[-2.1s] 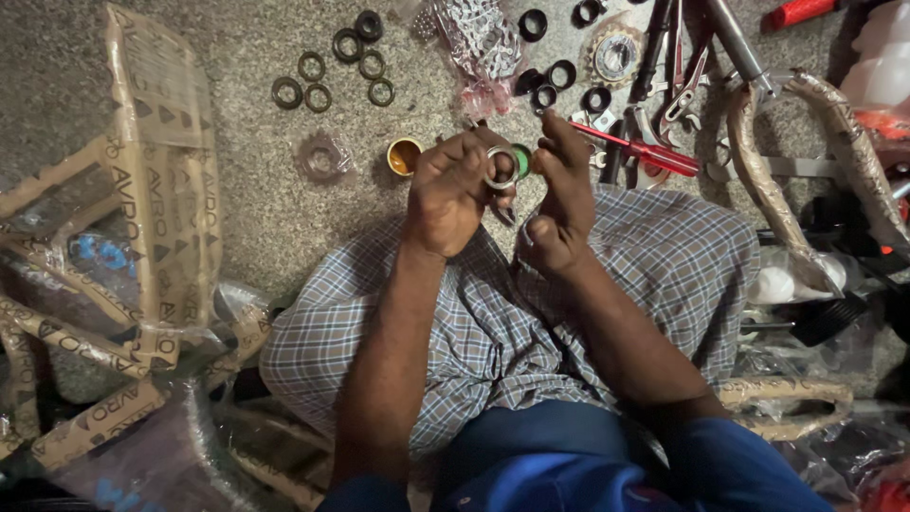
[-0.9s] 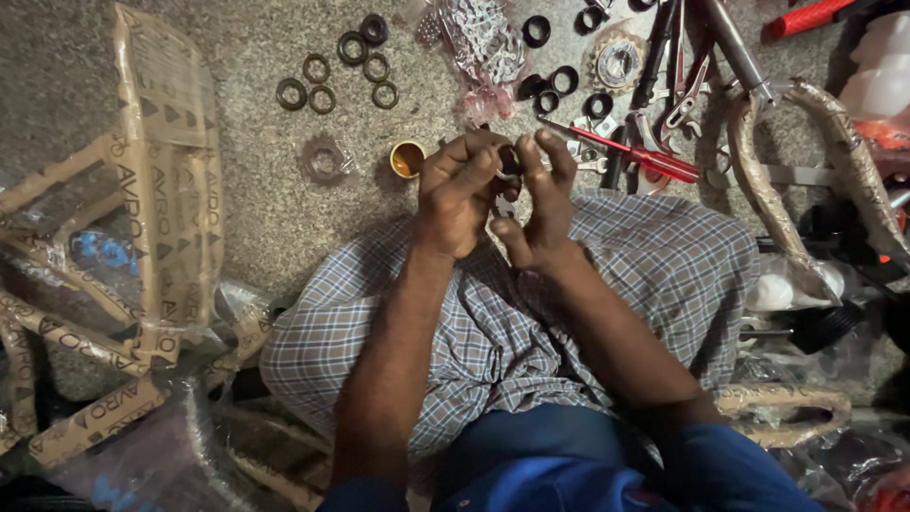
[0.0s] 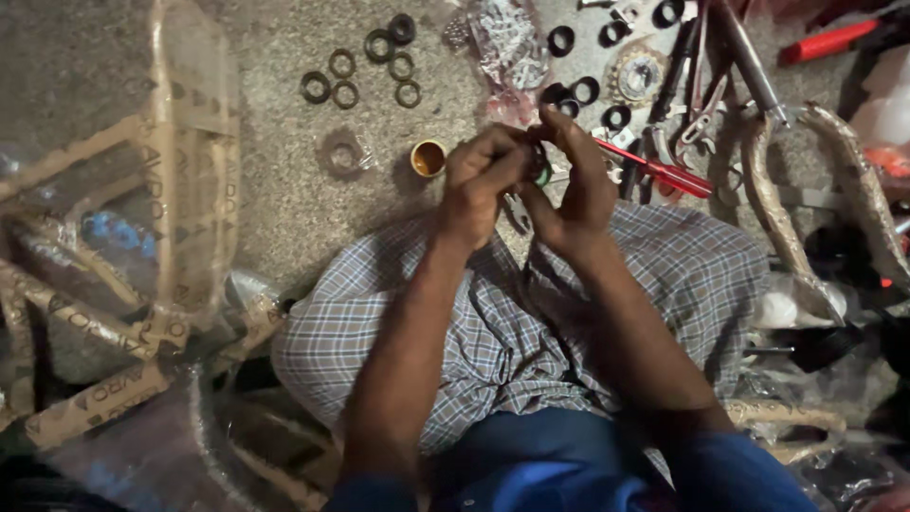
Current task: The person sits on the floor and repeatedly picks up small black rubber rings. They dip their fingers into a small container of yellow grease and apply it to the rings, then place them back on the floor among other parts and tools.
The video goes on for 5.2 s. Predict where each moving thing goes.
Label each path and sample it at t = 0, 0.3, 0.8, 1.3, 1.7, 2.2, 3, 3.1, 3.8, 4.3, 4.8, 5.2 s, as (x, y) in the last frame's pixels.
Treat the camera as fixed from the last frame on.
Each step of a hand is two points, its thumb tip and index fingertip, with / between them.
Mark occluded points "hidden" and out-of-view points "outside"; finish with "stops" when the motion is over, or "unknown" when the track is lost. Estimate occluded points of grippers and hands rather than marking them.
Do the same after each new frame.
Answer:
metal bearing ring: (533, 154) (530, 118) (427, 99) (345, 83) stops
bagged silver chain: (508, 46) (508, 46) (508, 46) (508, 46) (508, 46) (495, 15) outside outside outside outside hidden hidden
plastic bag of chain: hidden hidden hidden hidden hidden hidden (509, 25) (509, 25) outside hidden hidden hidden
black bearing cup: (552, 95) (552, 95) (552, 95) (552, 95) (552, 95) (552, 95) (552, 95) (552, 95) (552, 95) (552, 95) (552, 95) (538, 50)
left hand: (520, 155)/(523, 159) (506, 124)/(498, 124) (413, 121)/(413, 116) (511, 145)/(513, 115) (504, 65)/(457, 42) (516, 40)/(437, 12) outside outside (503, 30)/(492, 39) unknown
right hand: (523, 180)/(571, 131) (519, 123)/(593, 50) (377, 89)/(326, 42) (628, 76)/(691, 15) (655, 62)/(747, 19) (688, 46)/(771, 15) (719, 42)/(798, 27) (722, 39)/(796, 21) (697, 43)/(771, 24) (708, 50)/(786, 31) (747, 45)/(829, 29) (870, 80)/outside

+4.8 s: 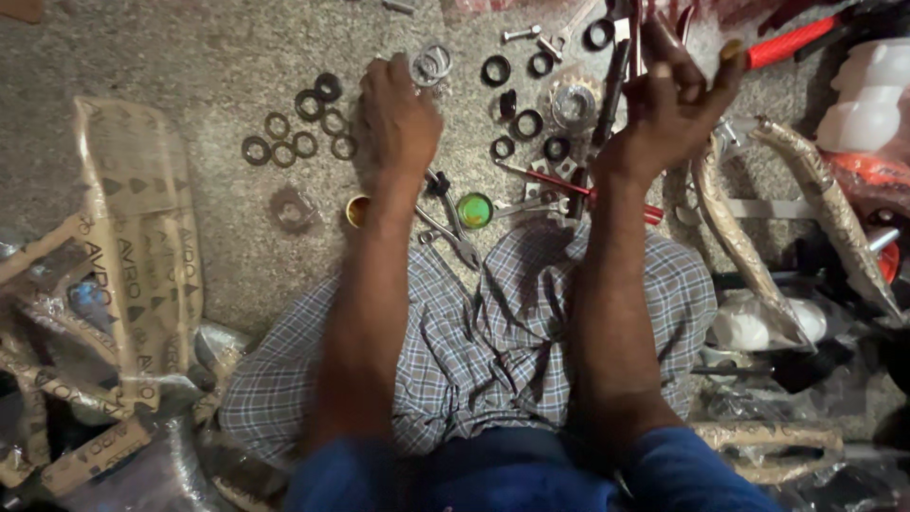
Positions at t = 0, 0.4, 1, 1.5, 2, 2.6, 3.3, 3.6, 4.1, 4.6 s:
silver freewheel in plastic: (572, 102) (572, 102) (572, 102) (572, 102) (572, 102) (572, 102) (594, 131) (566, 222) (449, 249) (360, 225)
black bearing cup: (508, 104) (486, 95) (493, 105) (488, 117) (483, 129) stops
left hand: (428, 99)/(410, 71) (480, 114)/(486, 99) (507, 125)/(499, 115) (506, 77)/(508, 69) (490, 76)/(490, 82) (571, 124)/(599, 87) (582, 136)/(598, 110) (560, 229)/(573, 217) (458, 260)/(441, 243) (337, 223)/(342, 225)
right hand: (660, 73)/(743, 46) (790, 91)/(858, 80) (770, 93)/(831, 80) (756, 95)/(810, 85) (754, 93)/(812, 82) (766, 94)/(819, 85) (762, 99)/(821, 91) (773, 106)/(824, 98) unknown

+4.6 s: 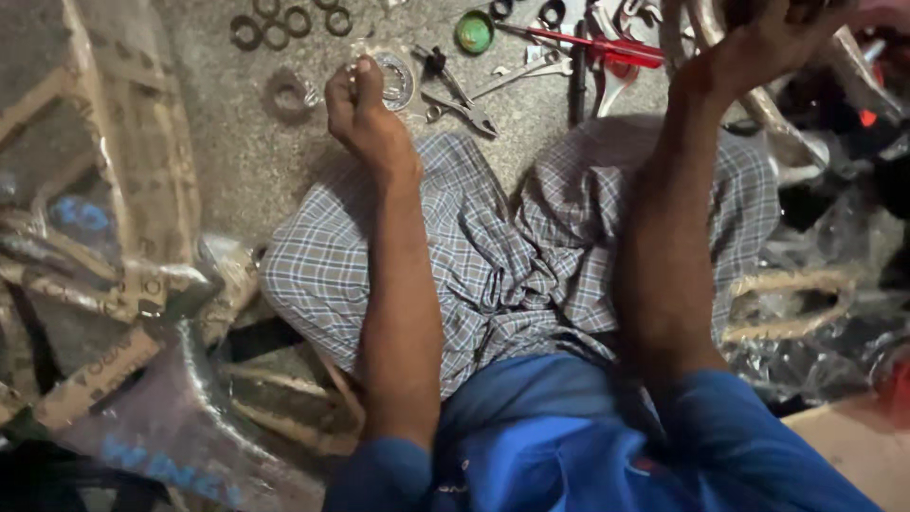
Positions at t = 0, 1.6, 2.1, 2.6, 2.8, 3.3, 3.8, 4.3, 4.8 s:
silver freewheel in plastic: (384, 81) (567, 97) stops
brown sprocket in plastic: (289, 95) (289, 95) (289, 95) (289, 95) (289, 95) (289, 95) (289, 95) (289, 95) (309, 72)
left hand: (364, 66)/(368, 72) (542, 228)/(538, 214) (633, 320)/(622, 313) (573, 309)/(585, 300) (539, 276)/(548, 263) (216, 67)/(220, 54) (182, 22)/(169, 15) (182, 38)/(172, 35) (327, 89)/(291, 58)
right hand: outside outside (556, 162)/(585, 116) (562, 155)/(601, 112) (545, 128)/(578, 89) (569, 106)/(602, 70) outside outside outside

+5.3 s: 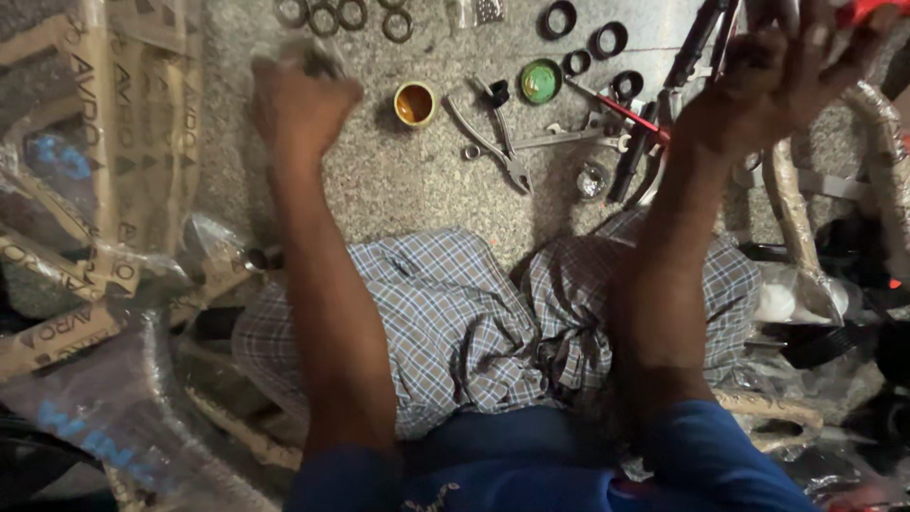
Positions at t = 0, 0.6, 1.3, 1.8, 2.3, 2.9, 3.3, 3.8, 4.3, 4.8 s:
silver freewheel in plastic: (590, 181) (590, 181) (590, 181) (590, 181) (590, 181) (583, 184) (579, 185) (573, 188) (589, 199) (584, 204)
brown sprocket in plastic: (321, 65) (398, 139) stops
red screwdriver: (637, 121) (637, 121) (637, 121) (637, 121) (637, 121) (704, 151) (664, 211) (642, 195) stops
flat silver ring spanner: (673, 161) (673, 161) (673, 161) (673, 161) (673, 161) (673, 161) (673, 161) (684, 156) (719, 133) (704, 185)
left hand: (349, 84)/(311, 45) (353, 105)/(329, 81) (381, 53)/(356, 24) (390, 45)/(376, 41) (569, 183)/(583, 164) (577, 208)/(569, 194) (576, 192)/(579, 164) (561, 199)/(572, 186) (576, 239)/(598, 211) (566, 206)/(577, 190)
right hand: (793, 50)/(896, 20) (826, 47)/outside (824, 51)/outside (769, 17)/outside outside (639, 108)/(682, 42) (609, 153)/(650, 89) (644, 128)/(679, 68) (767, 130)/(810, 104) (796, 97)/(832, 94)

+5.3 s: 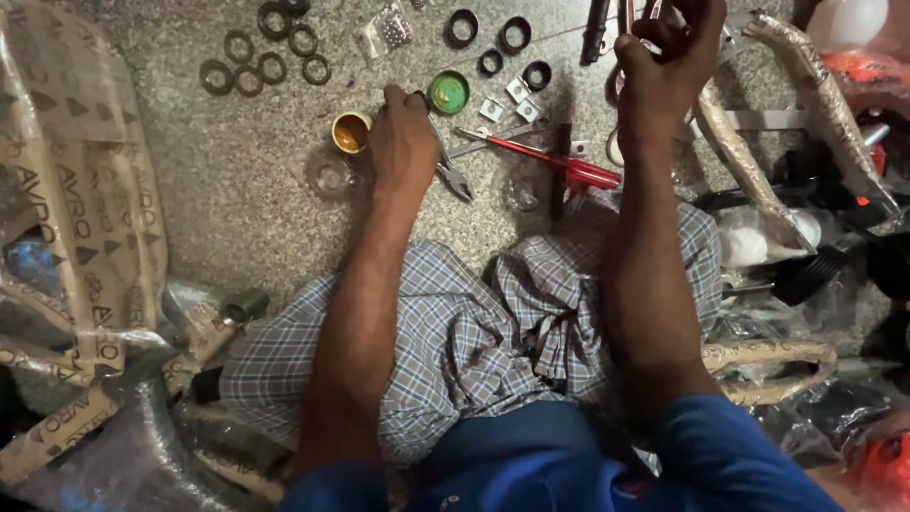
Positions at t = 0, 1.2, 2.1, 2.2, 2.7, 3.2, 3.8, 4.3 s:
metal bearing ring: hidden hidden (385, 194) (398, 195) (388, 223) (395, 224) (391, 227) (400, 239)
black bearing cup: (418, 101) (496, 152) (460, 205) stops
left hand: (416, 113)/(415, 109) (508, 169)/(502, 161) (367, 181)/(383, 182) (374, 176)/(391, 179) (347, 205)/(389, 213) (350, 209)/(382, 225) (346, 219)/(383, 231) (359, 226)/(388, 232)
right hand: (627, 41)/outside (633, 30)/outside (526, 169)/(475, 96) (499, 210)/(463, 127) (429, 295)/(413, 182) (485, 245)/(461, 168) (440, 292)/(449, 203) (462, 274)/(451, 183)

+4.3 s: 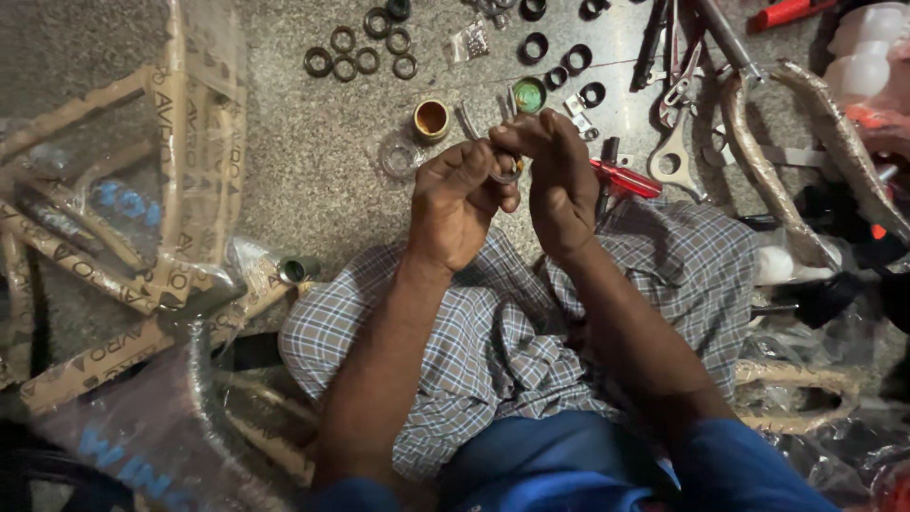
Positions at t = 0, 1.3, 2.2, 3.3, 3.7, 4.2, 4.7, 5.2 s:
metal bearing ring: (505, 166) (509, 172) (504, 175) (495, 156) (504, 162) (500, 157) (506, 179) (426, 101)
left hand: (472, 150)/(492, 162) (483, 166)/(505, 166) (474, 159)/(497, 164) (473, 161)/(483, 159) (489, 168)/(496, 162) (486, 162)/(491, 149) (513, 171)/(507, 174) (282, 101)/(301, 100)
right hand: (559, 201)/(558, 121) (574, 219)/(596, 139) (564, 208)/(550, 141) (520, 246)/(541, 175) (552, 215)/(595, 154) (513, 212)/(558, 142) (508, 194)/(567, 138) (423, 116)/(419, 44)

